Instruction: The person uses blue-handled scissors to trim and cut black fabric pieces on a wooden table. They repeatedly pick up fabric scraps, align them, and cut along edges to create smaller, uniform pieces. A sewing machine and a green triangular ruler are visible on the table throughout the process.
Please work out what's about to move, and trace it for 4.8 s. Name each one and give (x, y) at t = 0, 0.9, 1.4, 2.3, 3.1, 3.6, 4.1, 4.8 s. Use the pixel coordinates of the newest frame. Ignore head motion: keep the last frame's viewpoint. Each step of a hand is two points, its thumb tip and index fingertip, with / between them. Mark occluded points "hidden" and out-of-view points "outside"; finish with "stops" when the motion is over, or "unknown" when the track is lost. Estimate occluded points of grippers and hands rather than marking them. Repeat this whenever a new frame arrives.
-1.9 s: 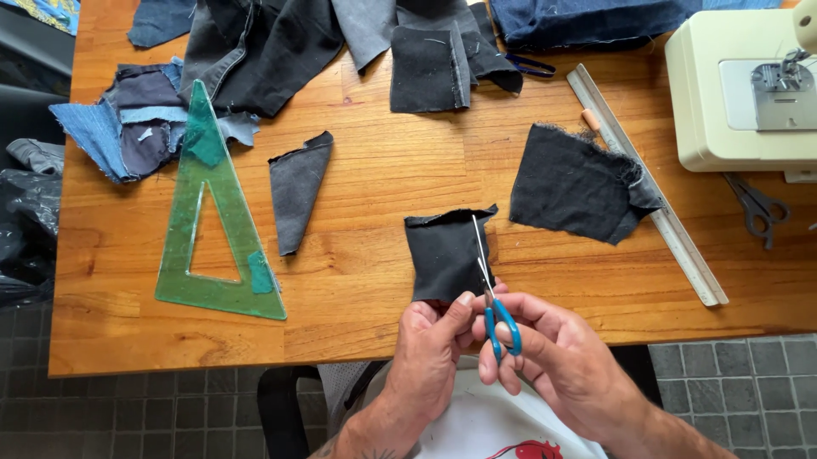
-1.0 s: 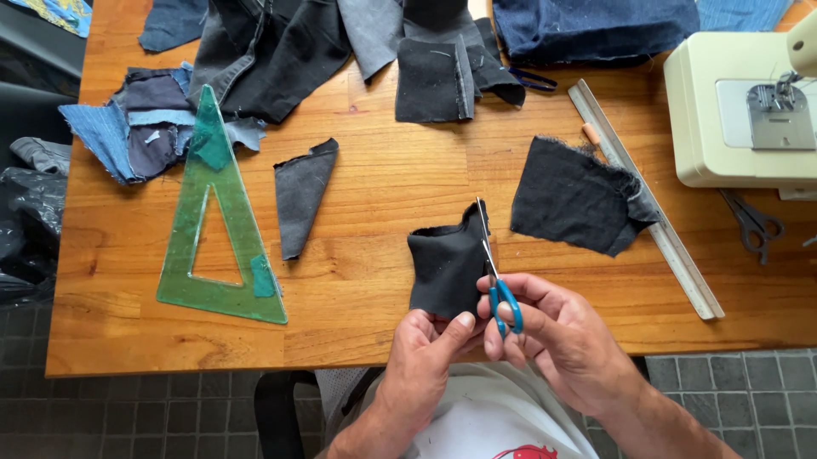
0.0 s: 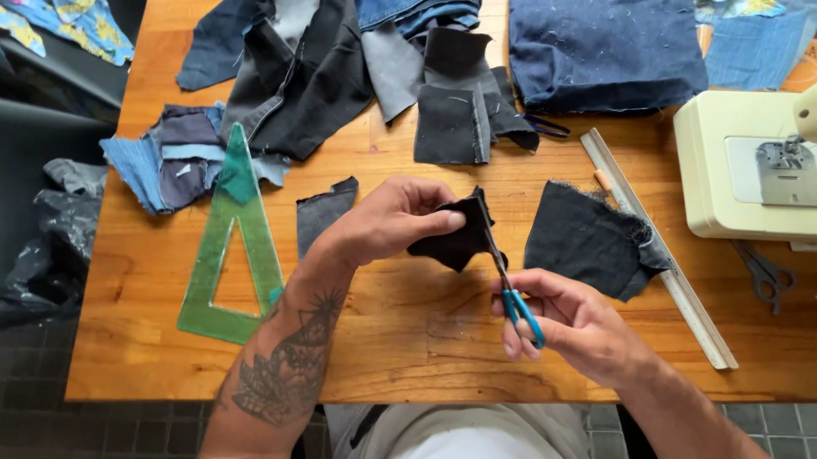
blue-handled scissors: (507, 286) (492, 243) (496, 243) (500, 245) (497, 235) (496, 236) (498, 224) (540, 168)
black fabric piece: (457, 237) (445, 242) (452, 241) (461, 257) (454, 247) (459, 250) (459, 252) (416, 239)
left hand: (461, 219)/(456, 224) (452, 214)/(450, 218) (455, 216)/(455, 211) (462, 236)/(465, 233) (457, 211)/(458, 215) (468, 217)/(466, 216) (471, 212)/(471, 210) (410, 205)/(402, 196)
right hand: (532, 327)/(496, 284) (512, 271)/(484, 246) (516, 278)/(491, 249) (523, 272)/(492, 247) (517, 266)/(487, 237) (511, 267)/(482, 232) (516, 245)/(488, 229) (550, 205)/(543, 162)

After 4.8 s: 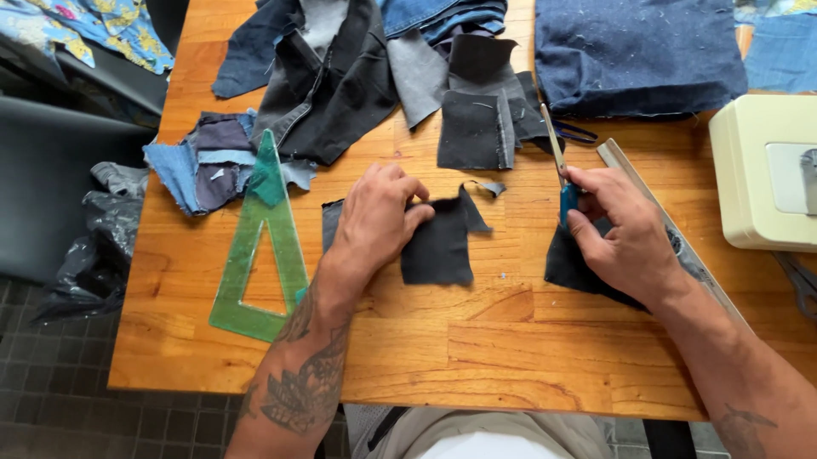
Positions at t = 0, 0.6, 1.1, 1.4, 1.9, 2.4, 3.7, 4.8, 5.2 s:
blue-handled scissors: (563, 176) (557, 205) (578, 203) stops
black fabric piece: (437, 245) (437, 245) (461, 266) (480, 259) (497, 224) (493, 227) (465, 297) stops
black fabric square with gray seam: (475, 130) (475, 130) (475, 130) (475, 130) (475, 130) (475, 130) (466, 145) (470, 189) (450, 239)
left hand: (431, 211)/(423, 202) (429, 192)/(431, 187) (484, 231)/(476, 201) (486, 219)/(485, 219) (467, 188)/(469, 207) (456, 195)/(445, 217) (440, 142)/(436, 130) (446, 218)/(432, 214) (419, 236)/(425, 241)
right hand: (574, 213)/(566, 170) (601, 233)/(577, 213) (484, 234)/(484, 234) (503, 217)/(498, 217) (550, 188)/(543, 197) (540, 196)/(544, 207) (497, 167)/(498, 143) (521, 218)/(521, 215) (491, 251)/(487, 252)

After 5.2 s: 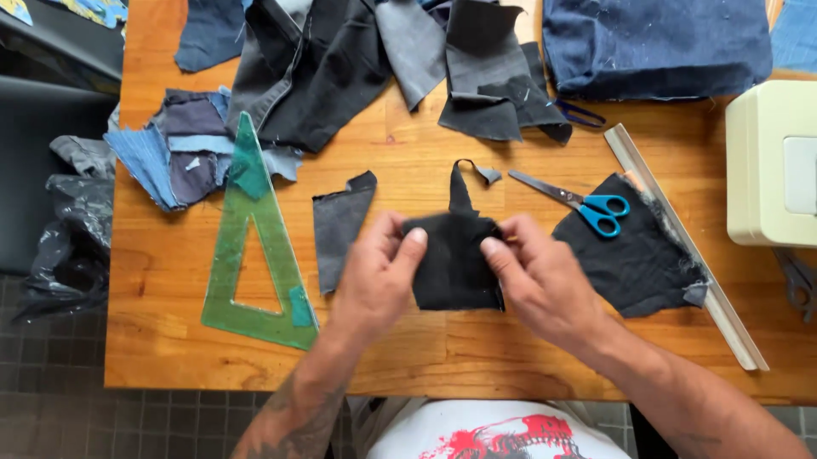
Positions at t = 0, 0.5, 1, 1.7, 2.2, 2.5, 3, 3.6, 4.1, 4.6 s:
black fabric square: (483, 29) (483, 29) (483, 29) outside (439, 278) (464, 293) (471, 258) (480, 260) (448, 306) (448, 306)
dark fabric rectangle with folded edge: (481, 102) (481, 102) (481, 102) (481, 102) (481, 102) (481, 102) (481, 102) (481, 102) (479, 71) (474, 253)
left hand: (418, 233)/(423, 237) (435, 248)/(428, 246) (429, 241)/(430, 236) (416, 179)/(451, 181) (443, 217)/(461, 192) (453, 273)/(447, 281) (447, 247)/(437, 244) (484, 291)/(494, 262) (484, 326)/(502, 276) (454, 233)/(451, 219)
right hand: (492, 246)/(487, 245) (504, 248)/(513, 225) (511, 171)/(524, 164) outside (491, 307)/(473, 289) (512, 292)/(513, 271) (507, 270)/(501, 228) (532, 125)/(522, 113) (524, 27)/(526, 25) (488, 213)/(486, 188)

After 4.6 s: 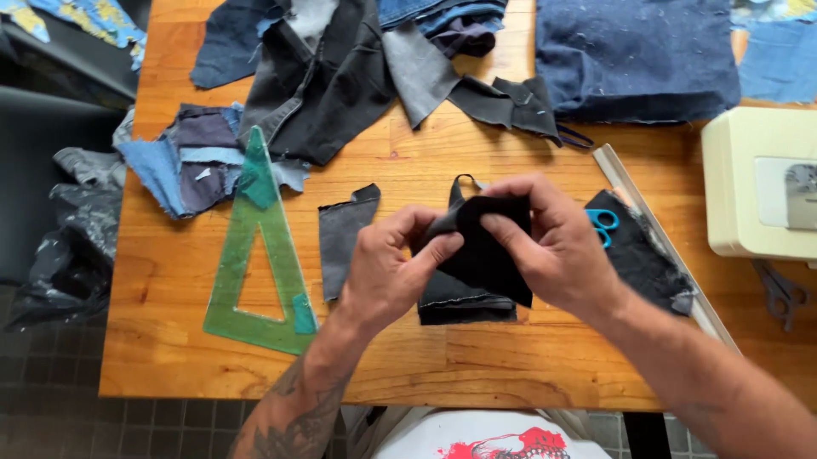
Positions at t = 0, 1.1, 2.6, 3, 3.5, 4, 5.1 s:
dark fabric rectangle with folded edge: (483, 249) (470, 270) (464, 245) (464, 245) (464, 245) (464, 245) hidden
small black fabric scrap: (529, 106) (529, 106) (479, 284) (485, 287) (472, 308) stops
folded charcoal fabric scrap: (479, 99) (479, 99) (479, 99) (479, 99) (459, 262) (471, 288) (496, 249)
gray and black fabric piece: (341, 233) (341, 233) (341, 233) (341, 233) (341, 233) (341, 233) (443, 271)
left hand: (458, 239)/(455, 226) (455, 300)/(429, 234) (448, 295)/(462, 292) (448, 320)/(463, 310) (455, 299)/(417, 210) (470, 293)/(471, 280) (424, 283)/(427, 276)
right hand: (490, 220)/(488, 196) (486, 278)/(498, 218) (521, 291)/(507, 298) (491, 122)/(510, 101) (468, 272)/(453, 235) (492, 293)/(473, 249) (464, 274)/(443, 254)

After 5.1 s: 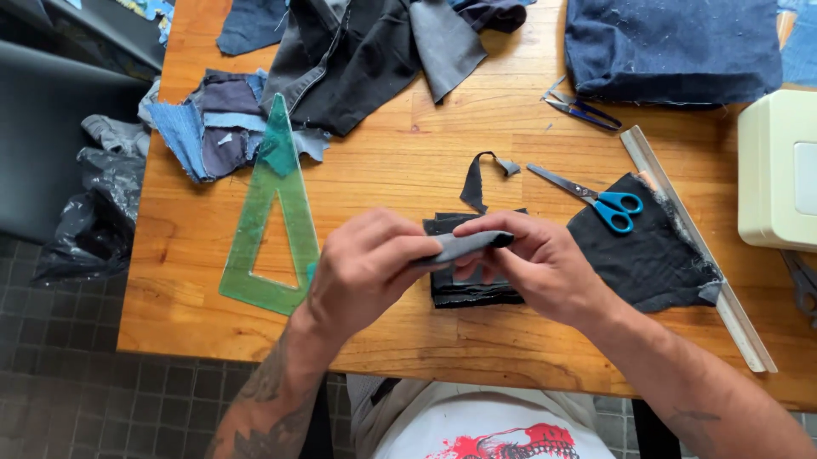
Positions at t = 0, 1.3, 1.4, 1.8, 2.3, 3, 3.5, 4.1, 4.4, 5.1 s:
blue-handled scissors: (594, 198) (594, 198) (594, 198) (594, 198) (589, 199) (591, 203) (599, 208) (621, 201) (651, 187) (656, 188)
gray and black fabric piece: (460, 246) (479, 259) (484, 257) (496, 260) (451, 270) (452, 268) (454, 262) (445, 267) (448, 269) (426, 268)
large frayed black fabric piece: (642, 249) (642, 249) (642, 249) (642, 249) (642, 249) (642, 249) (642, 249) (642, 249) (629, 256) (607, 250)
left hand: (440, 254)/(445, 246) (437, 223)/(426, 216) (428, 231)/(414, 224) (429, 230)/(435, 232) (479, 223)/(482, 219) (439, 266)/(404, 215) (439, 269)/(413, 234) (445, 239)/(452, 197) (434, 243)/(374, 205) (389, 299)/(383, 297)
right hand: (480, 251)/(460, 230) (509, 251)/(511, 187) (521, 241)/(526, 195) (545, 223)/(546, 207) (609, 224)/(595, 199) (623, 221)/(602, 174) (616, 244)/(602, 190) (627, 232)/(632, 166) (653, 213)/(670, 159) (649, 223)/(649, 184)

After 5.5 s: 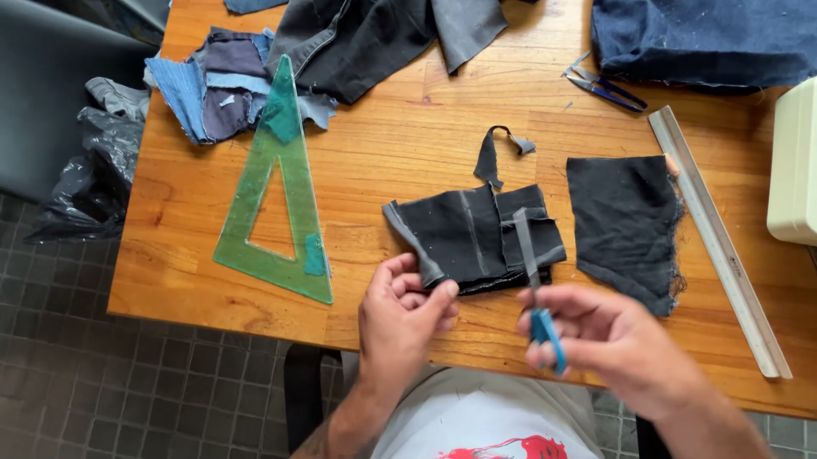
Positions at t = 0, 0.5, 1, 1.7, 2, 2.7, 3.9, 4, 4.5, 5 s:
blue-handled scissors: (536, 303) (499, 356) (495, 344) (503, 352) (504, 356) (512, 340) (523, 332) (522, 331) (529, 317) (535, 302)
gray and black fabric piece: (449, 238) (455, 230) (451, 234) (465, 250) (465, 253) (473, 255) (480, 260) stops
left hand: (452, 284)/(422, 262) (432, 259)/(424, 262) (428, 267)/(420, 271) (472, 293)/(470, 307) (485, 280)/(520, 282) (488, 288)/(477, 341) (495, 305)/(524, 333) (495, 306)/(519, 348) (498, 310)/(521, 283) (498, 318)/(515, 287)
right hand: (544, 354)/(522, 301) (514, 398)/(482, 355) (503, 379)/(476, 347) (515, 399)/(488, 352) (512, 403)/(486, 353) (518, 383)/(492, 342) (534, 384)/(511, 329) (534, 381)/(511, 329) (545, 367)/(523, 316) (545, 354)/(523, 302)

